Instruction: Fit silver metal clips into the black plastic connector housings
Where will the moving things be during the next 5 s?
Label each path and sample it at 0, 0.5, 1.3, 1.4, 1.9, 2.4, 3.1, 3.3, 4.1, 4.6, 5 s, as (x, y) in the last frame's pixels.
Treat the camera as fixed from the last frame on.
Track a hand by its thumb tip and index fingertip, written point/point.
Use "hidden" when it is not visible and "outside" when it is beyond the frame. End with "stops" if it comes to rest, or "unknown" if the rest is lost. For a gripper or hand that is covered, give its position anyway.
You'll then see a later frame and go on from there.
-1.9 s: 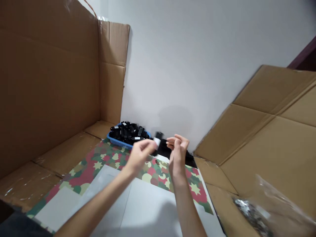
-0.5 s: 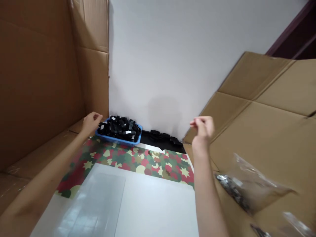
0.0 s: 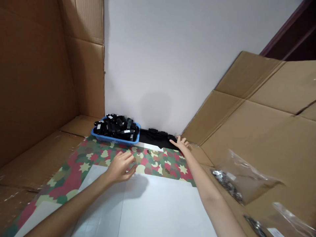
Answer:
black plastic connector housing: hidden (181, 142) (157, 187) stops
left hand: (134, 165)/(133, 166) (132, 165)/(132, 168) (159, 163)/(160, 161) (158, 163)/(159, 162) (158, 162)/(160, 161) (159, 160)/(159, 158) (158, 164)/(160, 163) (158, 164)/(159, 163) (160, 163)/(162, 152) (170, 162)/(168, 163) (162, 172)/(168, 170)
right hand: (169, 138)/(175, 138) (176, 143)/(176, 142) (179, 181)/(181, 183) (182, 179)/(184, 183) (179, 181)/(181, 185) (180, 181)/(181, 186) (182, 180)/(183, 184) (181, 180)/(182, 184) (172, 167)/(174, 164) (176, 161)/(176, 164) (180, 164)/(181, 168)

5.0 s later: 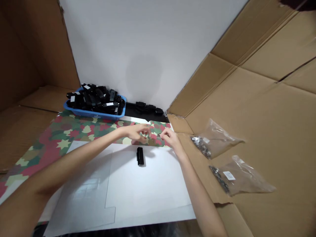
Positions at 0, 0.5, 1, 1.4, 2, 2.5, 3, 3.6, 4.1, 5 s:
black plastic connector housing: (140, 156) (145, 138) (142, 121) (142, 123) (129, 120) (129, 120) (131, 120) (129, 115) (122, 124) (121, 125)
silver metal clip: (160, 136) (162, 103) (159, 91) (157, 93) (145, 105) (140, 110) (140, 108) (140, 106) hidden hidden
left hand: (144, 144)/(150, 141) (144, 136)/(137, 138) (142, 126)/(128, 133) (139, 111)/(144, 131) (125, 118)/(123, 121) (123, 120)/(122, 121) (124, 121)/(123, 122) (126, 116)/(126, 116) (127, 120)/(124, 127) (128, 120)/(122, 129)
right hand: (161, 135)/(162, 138) (165, 103)/(166, 107) (162, 93)/(161, 98) (158, 94)/(156, 100) (148, 103)/(148, 112) (144, 107)/(144, 115) (143, 105)/(144, 112) (145, 107)/(137, 105) (131, 125)/(126, 119) (128, 126)/(126, 120)

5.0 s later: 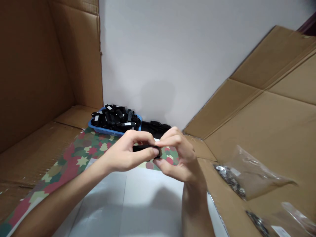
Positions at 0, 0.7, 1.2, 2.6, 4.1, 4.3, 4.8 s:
black plastic connector housing: (147, 150) (146, 149) (145, 145) (206, 128) (183, 141) (183, 139) (182, 134)
silver metal spring clip: hidden hidden hidden hidden (165, 138) (165, 136) (163, 131)
left hand: (159, 149)/(151, 158) (160, 149)/(152, 156) (156, 142)/(152, 149) (149, 147)/(152, 148) (168, 135)/(157, 140) (168, 131)/(166, 135) (167, 137)/(167, 128)
right hand: (157, 154)/(157, 149) (156, 154)/(157, 149) (156, 148)/(162, 147) (216, 133)/(216, 129) (188, 145)/(191, 143) (190, 144)/(197, 140) (188, 140)/(195, 134)

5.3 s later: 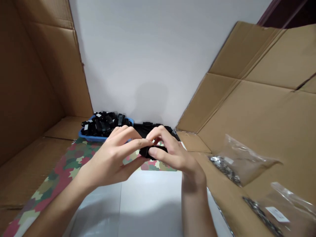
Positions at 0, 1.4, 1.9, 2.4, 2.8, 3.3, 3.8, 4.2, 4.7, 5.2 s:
black plastic connector housing: (154, 151) (153, 144) (153, 142) (118, 115) (84, 119) (145, 150) (149, 191) (144, 177) (144, 178) (147, 177)
left hand: (145, 151)/(154, 144) (148, 146)/(140, 148) (147, 143)/(143, 142) (111, 121)/(108, 119) (83, 118)/(78, 122) (134, 154)/(130, 149) outside outside outside outside
right hand: (148, 149)/(149, 145) (149, 147)/(150, 143) (150, 142)/(152, 142) (163, 128)/(167, 122) (165, 125)/(167, 126) (136, 159)/(139, 143) (146, 187)/(147, 186) (141, 178)/(144, 177) (139, 181)/(143, 178) (147, 172)/(146, 173)

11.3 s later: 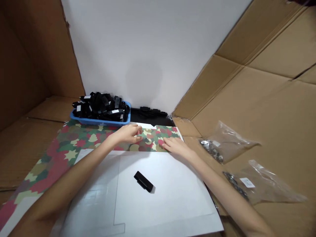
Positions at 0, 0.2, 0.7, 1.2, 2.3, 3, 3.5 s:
black plastic connector housing: (144, 182) (144, 182) (144, 182) (144, 182) (144, 182) (150, 178) (158, 160)
silver metal clip: hidden hidden hidden (128, 111) (162, 138) (172, 139) (183, 145)
left hand: (141, 138)/(140, 136) (141, 138)/(141, 135) (132, 130)/(135, 132) (127, 112)/(127, 114) (163, 136)/(159, 137) (145, 182)/(145, 181) (152, 152)/(154, 162)
right hand: (164, 144)/(166, 147) (162, 147)/(161, 148) (166, 141)/(166, 142) (164, 145)/(166, 147) (162, 140)/(163, 143) (173, 139)/(174, 142) (185, 146)/(188, 150)

